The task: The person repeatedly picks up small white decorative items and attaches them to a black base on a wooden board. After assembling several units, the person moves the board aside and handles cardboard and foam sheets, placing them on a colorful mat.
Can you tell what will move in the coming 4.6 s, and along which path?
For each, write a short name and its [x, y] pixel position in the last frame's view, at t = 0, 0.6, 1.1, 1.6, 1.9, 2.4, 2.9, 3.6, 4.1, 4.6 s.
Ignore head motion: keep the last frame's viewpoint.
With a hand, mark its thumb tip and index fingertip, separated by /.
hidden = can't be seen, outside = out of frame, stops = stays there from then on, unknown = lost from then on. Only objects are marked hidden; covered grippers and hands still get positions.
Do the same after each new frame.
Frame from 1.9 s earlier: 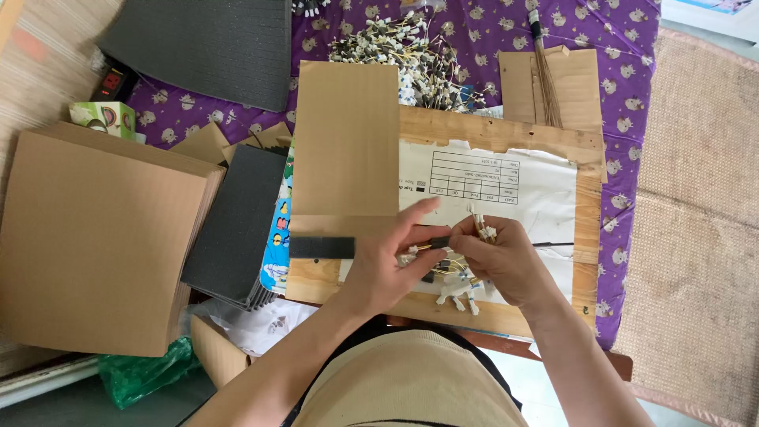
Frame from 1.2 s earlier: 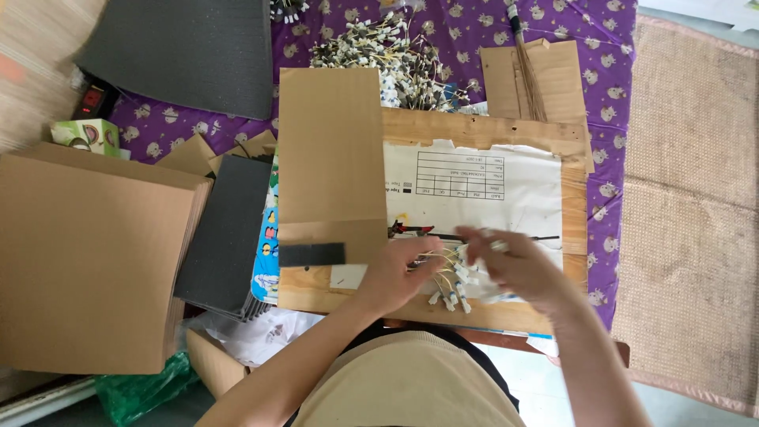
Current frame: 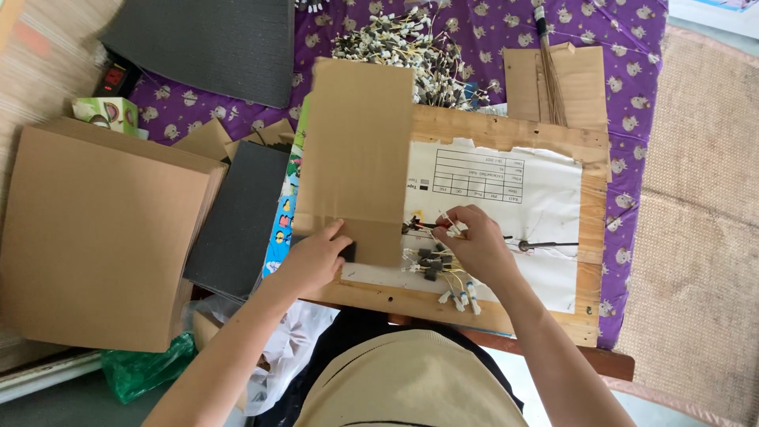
bunch of wires with white connectors: [457, 228] [460, 230] [459, 230] [458, 228] [458, 229] [457, 229] [482, 224] [485, 236] [478, 239] [471, 241]
small dark foam strip: [349, 251] [381, 248] [429, 234] [431, 239] [431, 237] [433, 234] [434, 220] [440, 232] [439, 231] [431, 231]
left hand: [338, 259]/[346, 242] [384, 263]/[386, 243] [420, 237]/[415, 232] [425, 234]/[411, 208] [422, 235]/[397, 192] [426, 228]/[384, 191] [421, 218]/[439, 233] [442, 243]/[433, 212] [419, 209]/[427, 190] [426, 220]/[418, 193]
right hand: [438, 232]/[439, 226] [445, 239]/[444, 229] [443, 238]/[442, 228] [444, 238]/[442, 226] [443, 237]/[442, 225] [443, 241]/[439, 224] [449, 230]/[453, 225] [454, 236]/[454, 231] [452, 239]/[451, 238] [447, 242]/[447, 241]

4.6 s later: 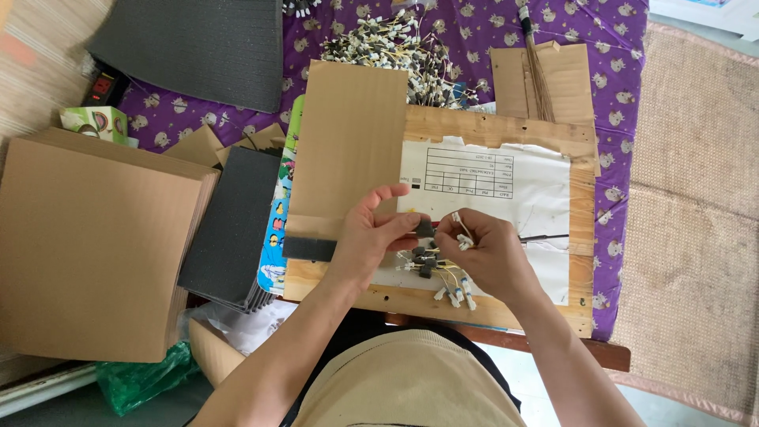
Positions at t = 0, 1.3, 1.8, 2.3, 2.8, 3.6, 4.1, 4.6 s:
bunch of wires with white connectors: [464, 237] [492, 253] [492, 271] [487, 247] [471, 237] [452, 227] stops
small dark foam strip: hidden hidden hidden hidden hidden [386, 249] [423, 232] [424, 233]
left hand: [419, 218]/[410, 191] [433, 242]/[430, 239] [407, 220]/[402, 213] [432, 263]/[433, 260] [332, 263]/[344, 238] [379, 262]/[375, 251] [423, 235]/[415, 238] [427, 225]/[415, 236]
right hand: [440, 240]/[439, 238] [486, 212]/[470, 202] [478, 242]/[456, 228] [463, 231]/[458, 222] [439, 246]/[421, 229] [437, 232]/[425, 217] [440, 235]/[427, 222] [442, 236]/[428, 219]

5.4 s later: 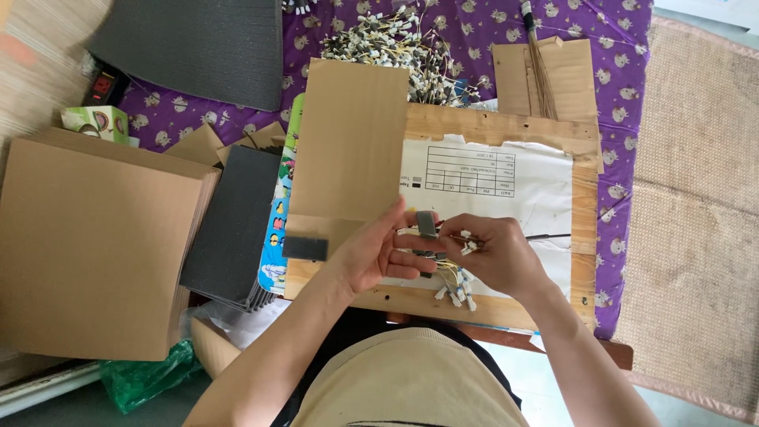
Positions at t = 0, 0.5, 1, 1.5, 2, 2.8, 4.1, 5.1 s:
bunch of wires with white connectors: [468, 242] [464, 241] [466, 247] [477, 237] [475, 273] [558, 277] [473, 223] [448, 232]
small dark foam strip: [426, 223] [428, 241] [427, 228] [430, 241] hidden hidden hidden hidden
left hand: [399, 196]/[435, 219] [430, 244]/[432, 222] [403, 209]/[413, 201] [432, 252]/[427, 210] [433, 221]/[416, 208] [426, 254]/[423, 252] [330, 253]/[337, 232] [327, 268]/[311, 262]
right hand: [446, 244]/[441, 238] [445, 239]/[442, 235] [444, 242]/[439, 235] [443, 243]/[439, 241] [466, 243]/[428, 258] [583, 225]/[553, 222] [444, 235]/[443, 234] [437, 236]/[435, 228]

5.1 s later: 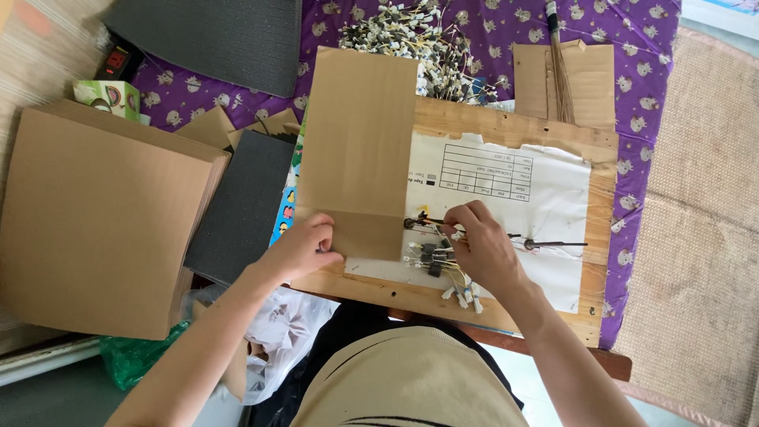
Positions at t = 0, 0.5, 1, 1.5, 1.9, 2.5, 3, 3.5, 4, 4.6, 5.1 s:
bunch of wires with white connectors: [463, 230] [460, 227] [458, 225] [460, 226] [483, 228] [489, 250] [497, 256] [500, 246] [560, 253] [488, 238] [489, 242]
small dark foam strip: hidden [365, 253] [432, 233] [434, 233] [443, 223] [451, 240] [453, 227] [454, 244] hidden hidden hidden
left hand: [337, 259]/[321, 252] [366, 267]/[354, 256] [429, 239]/[422, 235] [436, 226]/[427, 232] [426, 224]/[434, 246] [447, 240]/[449, 235] [425, 207]/[441, 197] [455, 264]/[460, 201] [456, 241]/[450, 239] [481, 245]/[482, 238] [476, 244]/[472, 233]
right hand: [451, 234]/[449, 225] [450, 234]/[444, 221] [451, 231]/[443, 219] [450, 234]/[442, 219] [459, 225]/[459, 222] [460, 239]/[463, 244] [470, 244]/[468, 243] [466, 246]/[464, 251] [563, 211]/[545, 201] [471, 247]/[467, 238] [474, 247]/[465, 243]

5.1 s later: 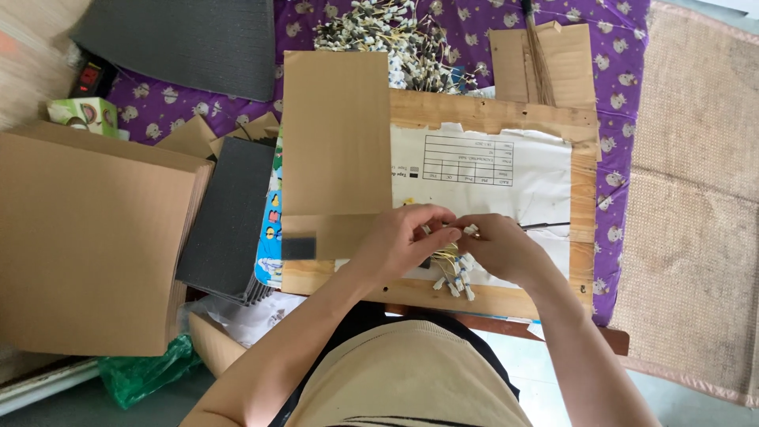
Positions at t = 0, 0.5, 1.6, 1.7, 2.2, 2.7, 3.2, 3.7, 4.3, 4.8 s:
bunch of wires with white connectors: [472, 231] [494, 243] [495, 246] [487, 251] [461, 224] [446, 219] [447, 218] [446, 216] [443, 215] [449, 218]
small dark foam strip: hidden hidden hidden hidden hidden hidden hidden [390, 230] [420, 228] [420, 221]
left hand: [457, 234]/[454, 224] [418, 251]/[423, 243] [431, 264]/[429, 247] [450, 270]/[448, 254] [416, 215]/[410, 222] [325, 246]/[336, 226] [317, 279]/[297, 286] [390, 244]/[380, 218] [416, 223]/[412, 225] [421, 229]/[423, 255]
right hand: [458, 237]/[449, 234] [484, 247]/[467, 235] [490, 248]/[486, 244] [476, 256]/[471, 252] [434, 235]/[432, 226] [431, 225]/[433, 219] [433, 224]/[434, 219] stops

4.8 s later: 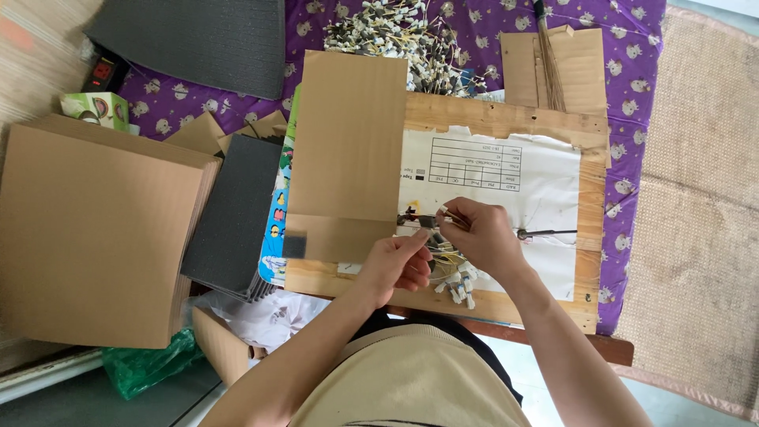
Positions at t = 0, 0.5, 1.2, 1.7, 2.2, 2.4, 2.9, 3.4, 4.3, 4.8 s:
bunch of wires with white connectors: [457, 219] [468, 224] [467, 222] [500, 242] [468, 237] [456, 217] stops
left hand: [427, 230]/[429, 256] [433, 238]/[440, 219] [433, 249]/[422, 181] [433, 240]/[439, 228] [449, 233]/[452, 223] [407, 207]/[410, 206] [319, 236]/[321, 224] [317, 267]/[291, 271] [423, 230]/[419, 228] [429, 218]/[422, 226]
right hand: [444, 224]/[442, 217] [453, 228]/[451, 228] [451, 231]/[447, 230] [495, 212]/[478, 203] [443, 245]/[445, 256] [433, 228]/[431, 219] [439, 226]/[436, 211] [441, 227]/[437, 213] stops

